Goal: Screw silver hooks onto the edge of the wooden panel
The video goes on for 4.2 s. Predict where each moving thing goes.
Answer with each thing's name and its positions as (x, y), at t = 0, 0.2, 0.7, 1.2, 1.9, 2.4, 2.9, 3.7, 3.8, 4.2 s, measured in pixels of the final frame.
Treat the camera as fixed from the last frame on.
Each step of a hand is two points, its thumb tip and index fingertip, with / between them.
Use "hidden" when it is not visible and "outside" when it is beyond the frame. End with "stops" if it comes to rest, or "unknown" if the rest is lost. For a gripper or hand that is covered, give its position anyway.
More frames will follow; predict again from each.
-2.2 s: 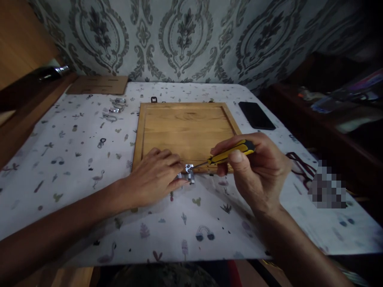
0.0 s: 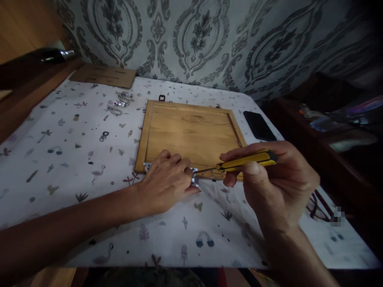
yellow and black screwdriver: (238, 163) (235, 161) (233, 161) (234, 160) (233, 159) (233, 157) (233, 159) stops
right hand: (241, 161)/(241, 156) (239, 161)/(239, 144) (230, 162)/(247, 147) (239, 159)/(248, 146) (246, 159)/(245, 134) (247, 155)/(243, 130) (241, 159)/(246, 138) (240, 161)/(243, 147) (239, 162)/(245, 148) (236, 164)/(240, 150)

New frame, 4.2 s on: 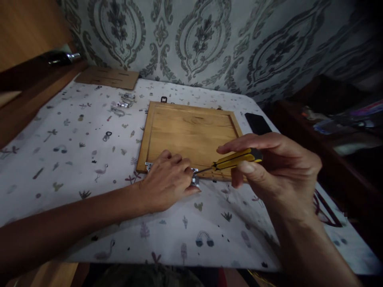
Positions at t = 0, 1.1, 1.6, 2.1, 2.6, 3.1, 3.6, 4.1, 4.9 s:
right hand: (235, 163)/(238, 150) (226, 166)/(227, 157) (234, 168)/(228, 154) (230, 168)/(226, 151) (232, 172)/(231, 151) (247, 168)/(238, 147) (242, 168)/(244, 155) (238, 169)/(238, 150) (230, 165)/(228, 152)

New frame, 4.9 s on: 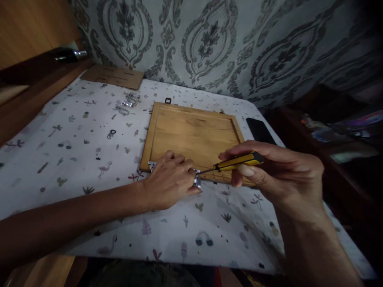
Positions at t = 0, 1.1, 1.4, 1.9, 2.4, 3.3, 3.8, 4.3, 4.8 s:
yellow and black screwdriver: (232, 163) (233, 164) (240, 166) (239, 158) (236, 160) (234, 156) (236, 156) stops
right hand: (234, 167)/(233, 154) (230, 169)/(233, 159) (239, 163)/(236, 160) (240, 154)/(236, 152) (230, 159)/(230, 158) (218, 159)/(227, 157) (234, 157)/(236, 157) (231, 155)/(233, 154) (235, 157)/(230, 153)

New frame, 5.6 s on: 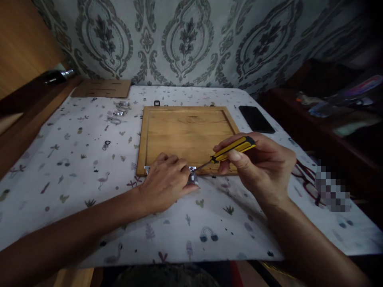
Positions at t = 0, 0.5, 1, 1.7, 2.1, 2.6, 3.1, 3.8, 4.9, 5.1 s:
yellow and black screwdriver: (227, 152) (223, 156) (217, 155) (212, 155) (215, 155) (217, 155) (219, 158) (218, 158) (227, 151) (222, 153)
right hand: (225, 150)/(224, 150) (215, 158)/(220, 153) (216, 156)/(210, 151) (208, 156)/(207, 156) (218, 155)/(209, 138) (217, 158)/(212, 141) (217, 160)/(224, 148) (227, 155)/(216, 138) (234, 139)/(228, 138) (228, 143)/(223, 143)

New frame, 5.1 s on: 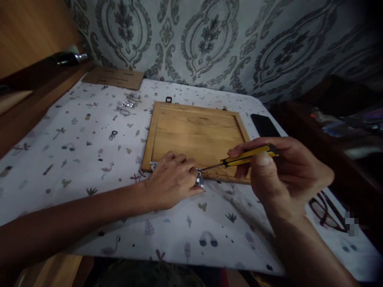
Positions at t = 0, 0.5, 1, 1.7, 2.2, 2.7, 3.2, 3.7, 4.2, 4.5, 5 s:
yellow and black screwdriver: (242, 158) (239, 158) (235, 159) (237, 161) (238, 160) (244, 159) (243, 160) (238, 162) stops
right hand: (251, 148)/(246, 147) (246, 151)/(241, 148) (237, 152)/(237, 149) (231, 164)/(246, 150) (242, 158)/(246, 149) (249, 152)/(248, 149) (246, 155)/(245, 151) (236, 160)/(241, 155) (239, 163)/(236, 151) (235, 163)/(239, 155) (232, 163)/(240, 154)

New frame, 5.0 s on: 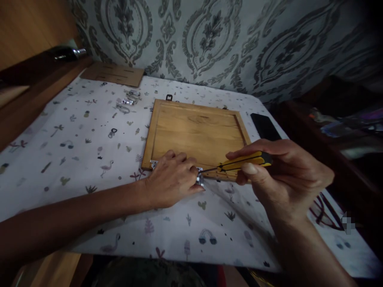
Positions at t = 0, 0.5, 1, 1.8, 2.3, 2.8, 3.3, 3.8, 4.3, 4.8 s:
yellow and black screwdriver: (238, 163) (240, 164) (245, 163) (247, 166) (242, 164) (247, 168) (239, 165) (240, 168) (237, 171) (241, 164)
right hand: (234, 162)/(243, 153) (238, 164)/(243, 154) (246, 172)/(243, 149) (251, 171)/(247, 161) (246, 168)/(230, 159) (253, 173)/(238, 151) (235, 159)/(235, 160) (233, 169)/(234, 163) (232, 176)/(224, 165) (242, 166)/(234, 151)

